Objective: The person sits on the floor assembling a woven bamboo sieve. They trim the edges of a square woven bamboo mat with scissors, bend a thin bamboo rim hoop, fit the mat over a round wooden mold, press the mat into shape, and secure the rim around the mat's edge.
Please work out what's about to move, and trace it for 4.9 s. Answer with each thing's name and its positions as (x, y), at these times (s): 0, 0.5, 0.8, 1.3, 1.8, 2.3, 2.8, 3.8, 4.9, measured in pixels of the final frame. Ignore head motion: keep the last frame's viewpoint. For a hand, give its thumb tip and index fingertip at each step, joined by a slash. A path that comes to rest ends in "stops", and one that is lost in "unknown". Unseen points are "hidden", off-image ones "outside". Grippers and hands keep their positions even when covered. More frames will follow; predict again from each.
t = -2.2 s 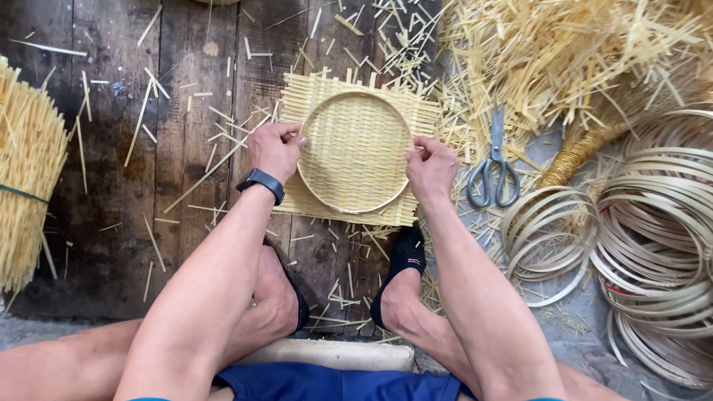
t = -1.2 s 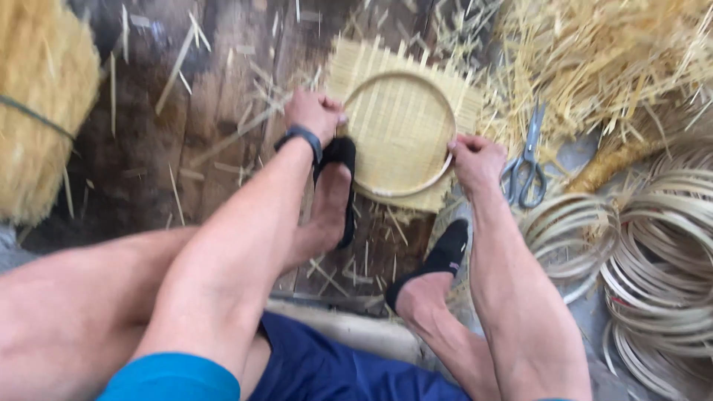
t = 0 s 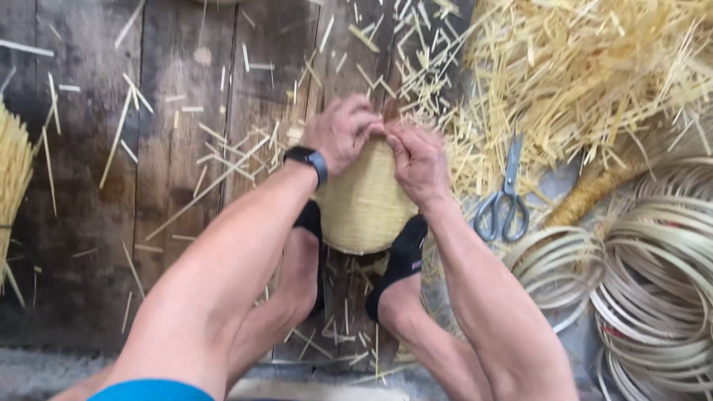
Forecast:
grey metal scissors: (507, 192) (507, 192) (507, 192) (500, 205) (473, 274) (462, 214) (456, 210) (462, 206) (456, 201)
round wooden mold: hidden hidden (396, 134) (377, 195) (395, 192) (383, 185) (388, 195) (388, 210) (387, 210)
woven bamboo mat: (365, 192) (375, 214) (427, 181) (381, 203) (400, 203) (388, 195) (393, 201) (390, 217) (389, 210)
thin bamboo rim hoop: (365, 192) (373, 208) (402, 163) (377, 195) (394, 195) (383, 188) (388, 196) (387, 211) (387, 210)
left hand: (380, 128)/(379, 122) (396, 144)/(380, 144) (399, 183)/(397, 179) (371, 234)/(407, 188) (416, 223)/(411, 173) (402, 211)/(391, 168) (411, 219)/(396, 175) (371, 230)/(412, 199) (391, 257)/(403, 195)
right hand: (386, 145)/(391, 122) (480, 152)/(469, 152) (587, 251)/(581, 249) (483, 237)/(499, 230) (460, 274)/(475, 273) (453, 238)/(488, 229) (452, 231)/(478, 234) (464, 217)/(488, 217) (469, 215)/(484, 215)

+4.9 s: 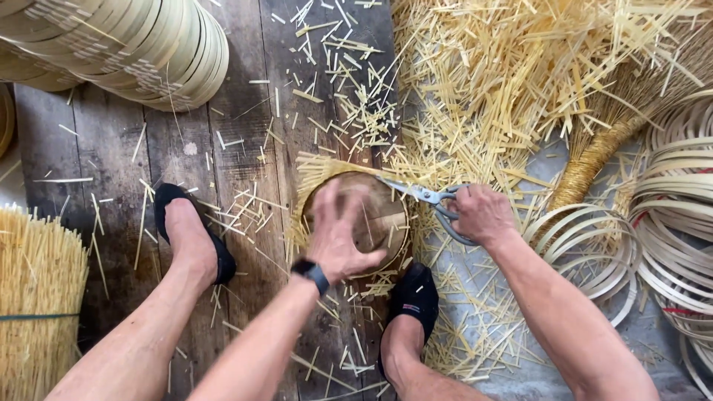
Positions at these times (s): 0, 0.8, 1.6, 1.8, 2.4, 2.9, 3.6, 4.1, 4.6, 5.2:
grey metal scissors: (432, 198) (428, 198) (423, 200) (422, 195) (422, 201) (430, 193) (459, 188) stops
round wooden mold: (355, 221) (348, 224) (351, 228) (352, 226) (353, 230) (351, 228) (369, 229) (366, 240) (360, 219) (394, 246)
woven bamboo mat: (348, 217) (345, 221) (351, 226) (352, 226) (353, 230) (350, 228) (369, 229) (365, 241) (359, 219) (390, 231)
thin bamboo rim hoop: (355, 221) (347, 224) (351, 228) (352, 226) (353, 230) (350, 228) (369, 229) (365, 241) (359, 219) (390, 233)
left hand: (374, 260)/(364, 204) (352, 246)/(354, 191) (376, 254)/(371, 219) (378, 257)/(375, 224) (371, 258)/(372, 230) (360, 258)/(377, 237) (373, 172)/(360, 176) (321, 227)/(317, 226) (334, 246)/(340, 245) (376, 260)/(363, 227)
right hand: (450, 208)/(466, 203) (447, 208)/(458, 206) (446, 207)/(456, 201) (428, 207)/(451, 196) (443, 212)/(459, 204) (441, 209)/(462, 212) (405, 210)/(409, 212) (413, 243)/(415, 242) (402, 245)/(398, 248) (397, 246)/(384, 231)

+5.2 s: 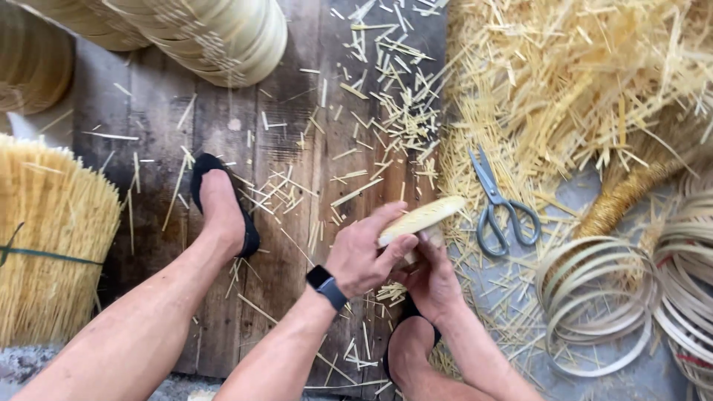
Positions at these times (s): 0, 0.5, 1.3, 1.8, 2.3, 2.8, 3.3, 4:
round wooden mold: (421, 236) (454, 244) (431, 262) (425, 269) (423, 267) (381, 222) (387, 204) hidden
woven bamboo mat: (421, 219) (346, 203) (335, 80) hidden hidden hidden hidden hidden
thin bamboo rim hoop: (421, 222) (346, 203) (335, 80) hidden hidden hidden hidden hidden
woven bamboo mat: hidden hidden outside outside outside outside outside (366, 220)
left hand: (407, 243)/(397, 211) (292, 198)/(312, 196) (293, 195)/(298, 186) (221, 190)/(221, 202) (215, 164)/(226, 165) (299, 197)/(295, 188) (203, 186)/(219, 193) (322, 220)/(294, 197)
right hand: (426, 235)/(412, 222) (491, 255)/(453, 227) (459, 262)/(448, 238) (450, 267)/(442, 240) (449, 264)/(437, 241) (422, 231)/(413, 223) (443, 219)/(442, 217) (424, 231)/(430, 217)

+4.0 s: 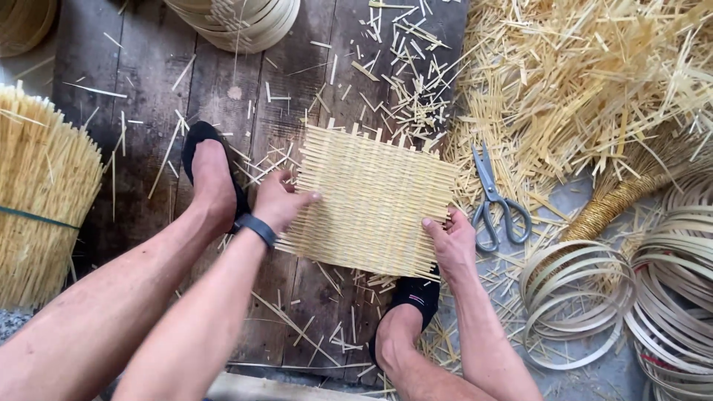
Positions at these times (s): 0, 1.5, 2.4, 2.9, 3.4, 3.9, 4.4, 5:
woven bamboo mat: (371, 203) (393, 206) stops
thin bamboo rim hoop: hidden (463, 289) (420, 177) (401, 249) (391, 207) (393, 197) (389, 202) (384, 196)
left hand: (320, 197)/(292, 169) (422, 216)/(428, 227) (314, 153)/(338, 171) (356, 156)/(348, 187) (339, 183)/(338, 171) (344, 184)/(338, 176) (342, 185)/(335, 178) (337, 184)/(332, 177)
right hand: (424, 220)/(431, 206) (490, 278)/(513, 228) (552, 176)/(508, 188) (487, 200)/(458, 215) (449, 213)/(455, 203) (449, 207)/(455, 198) (445, 207)/(453, 197) (438, 208)/(445, 199)

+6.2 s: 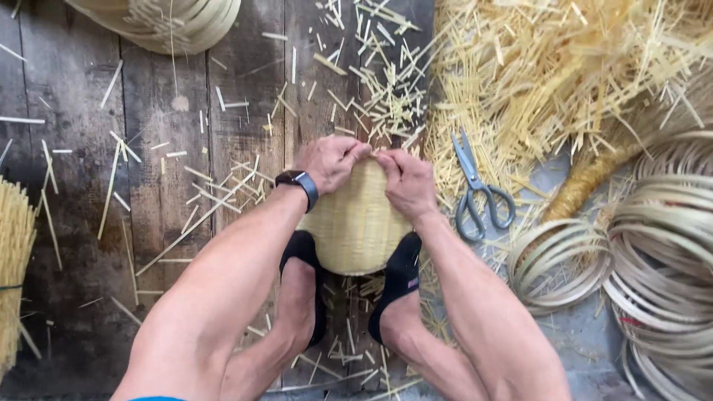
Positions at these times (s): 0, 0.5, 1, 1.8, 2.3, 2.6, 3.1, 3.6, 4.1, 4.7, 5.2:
grey metal scissors: (476, 186) (476, 186) (465, 187) (469, 230) (425, 197) (431, 201) (422, 192) (434, 198) (426, 198) stops
woven bamboo mat: (356, 214) (366, 223) (360, 225) (373, 208) (368, 215) (364, 219) (369, 225) (359, 222) (361, 219) stops
left hand: (369, 150)/(361, 159) (384, 183)/(377, 148) (353, 266)/(335, 223) (373, 218)/(395, 183) (373, 221)/(371, 170) (363, 229)/(380, 181) (361, 239)/(394, 197) (382, 245)/(378, 201) (390, 239)/(384, 204) (385, 243)/(376, 186) (382, 250)/(380, 189)
right hand: (381, 157)/(380, 151) (533, 172)/(523, 166) (470, 233)/(487, 213) (453, 244)/(467, 253) (436, 220)/(458, 208) (444, 214)/(462, 210) (440, 209)/(459, 205) (440, 216)/(467, 210) (446, 213)/(463, 206) (441, 217)/(459, 208) (449, 209)/(460, 205)

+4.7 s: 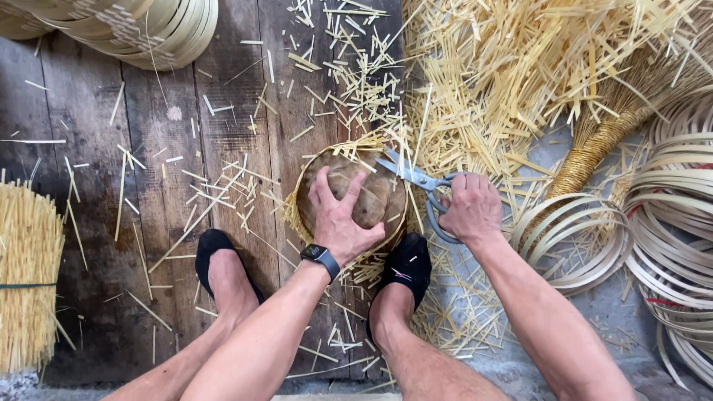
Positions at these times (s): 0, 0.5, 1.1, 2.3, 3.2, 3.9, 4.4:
grey metal scissors: (429, 184) (428, 185) (427, 183) (435, 181) (427, 180) (444, 176) (451, 176)
left hand: (379, 230)/(364, 175) (377, 237)/(367, 177) (376, 224)/(352, 164) (355, 229)/(373, 179) (373, 249)/(382, 217) (375, 232)/(373, 177) (363, 225)/(369, 170)
right hand: (443, 205)/(461, 194) (451, 195)/(462, 191) (437, 196)/(462, 187) (448, 192)/(466, 186) (438, 191)/(461, 180) (459, 193)/(474, 189) (464, 194)/(477, 192)

